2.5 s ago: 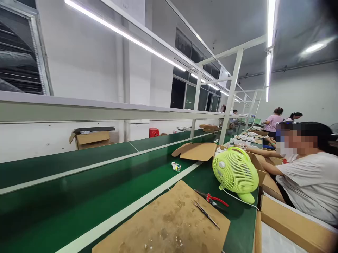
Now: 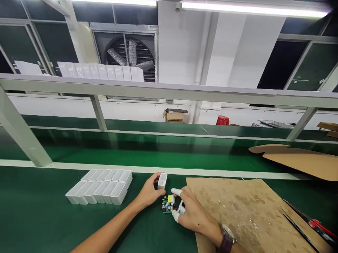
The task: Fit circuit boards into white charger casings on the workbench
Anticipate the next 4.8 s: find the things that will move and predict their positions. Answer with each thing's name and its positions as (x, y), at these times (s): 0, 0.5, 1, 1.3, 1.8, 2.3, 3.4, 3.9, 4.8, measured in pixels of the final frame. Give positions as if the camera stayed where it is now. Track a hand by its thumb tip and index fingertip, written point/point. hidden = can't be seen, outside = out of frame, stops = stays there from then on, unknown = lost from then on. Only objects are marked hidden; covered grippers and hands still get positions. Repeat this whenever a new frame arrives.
white charger casing: (162, 181) (167, 189) (166, 194) (167, 195) (167, 195) (167, 194) (168, 204) (163, 198) (169, 196)
circuit board with wired plug cap: (168, 204) (177, 189) (171, 193) (170, 193) (171, 193) (173, 193) (164, 196) (163, 189) (165, 191)
left hand: (163, 191)/(165, 175) (166, 199)/(169, 179) (164, 201)/(170, 181) (164, 202)/(170, 181) (164, 201)/(171, 182) (166, 201)/(171, 182) (170, 202)/(168, 181) (169, 202)/(161, 174) (164, 186)/(167, 181)
right hand: (179, 211)/(171, 193) (187, 199)/(184, 183) (181, 202)/(178, 188) (181, 202)/(179, 188) (181, 202)/(178, 188) (181, 202)/(179, 187) (178, 206)/(168, 200) (172, 201)/(168, 201) (179, 202)/(170, 196)

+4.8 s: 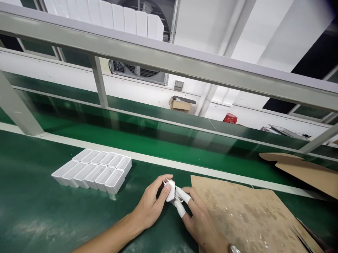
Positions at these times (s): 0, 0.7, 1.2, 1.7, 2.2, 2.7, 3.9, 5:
white charger casing: (174, 195) (176, 195) (182, 195) (179, 194) (185, 185) (183, 194) (187, 176) (188, 179)
circuit board with wired plug cap: (171, 190) (178, 188) (182, 184) (186, 180) (190, 177) (182, 187) (187, 168) (188, 170)
left hand: (169, 184)/(173, 177) (177, 199)/(171, 171) (176, 202)/(177, 177) (177, 203)/(174, 175) (178, 205)/(174, 174) (176, 200)/(177, 198) (190, 182)/(184, 173) (183, 213)/(190, 200)
right hand: (184, 204)/(175, 195) (185, 200)/(177, 192) (189, 193)/(179, 187) (190, 193)/(181, 185) (194, 193)/(189, 188) (184, 199)/(187, 185) (173, 219)/(180, 218) (164, 205)/(163, 203)

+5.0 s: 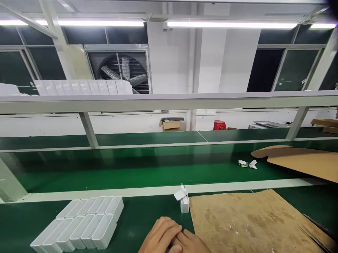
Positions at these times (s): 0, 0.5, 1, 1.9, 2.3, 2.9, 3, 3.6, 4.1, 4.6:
white charger casing: (104, 233) (104, 233) (104, 233) (153, 227) (156, 228) (159, 231) (159, 231) (150, 230) (153, 234) (158, 240)
circuit board with wired plug cap: (243, 164) (243, 164) (243, 164) (243, 164) (243, 164) (211, 165) (217, 164) outside (164, 249) (157, 243)

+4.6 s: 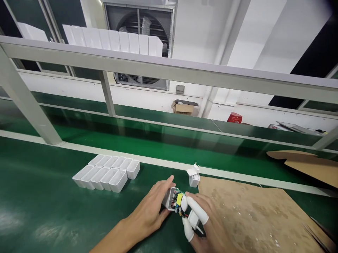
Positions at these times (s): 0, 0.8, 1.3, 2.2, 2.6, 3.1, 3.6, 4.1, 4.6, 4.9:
white charger casing: (170, 199) (172, 200) (176, 204) (177, 203) (180, 202) (175, 202) (176, 201) (179, 205) (177, 197) (170, 187)
circuit board with wired plug cap: (179, 201) (183, 200) (187, 204) (167, 196) (171, 192) (166, 191) (167, 192) (184, 187) (188, 180) (178, 183)
left hand: (167, 204)/(172, 177) (167, 204)/(172, 177) (172, 211)/(177, 180) (173, 205)/(168, 173) (176, 214)/(166, 173) (171, 203)/(170, 176) (171, 204)/(171, 178) (177, 215)/(171, 179) (174, 207)/(172, 178) (170, 193)/(163, 169)
right hand: (192, 219)/(187, 197) (193, 217)/(187, 193) (186, 222)/(185, 195) (182, 209)/(174, 206) (187, 212)/(175, 203) (182, 211)/(174, 200) (182, 212)/(176, 201) (188, 198)/(178, 199) (187, 200)/(179, 193) (205, 184)/(201, 174)

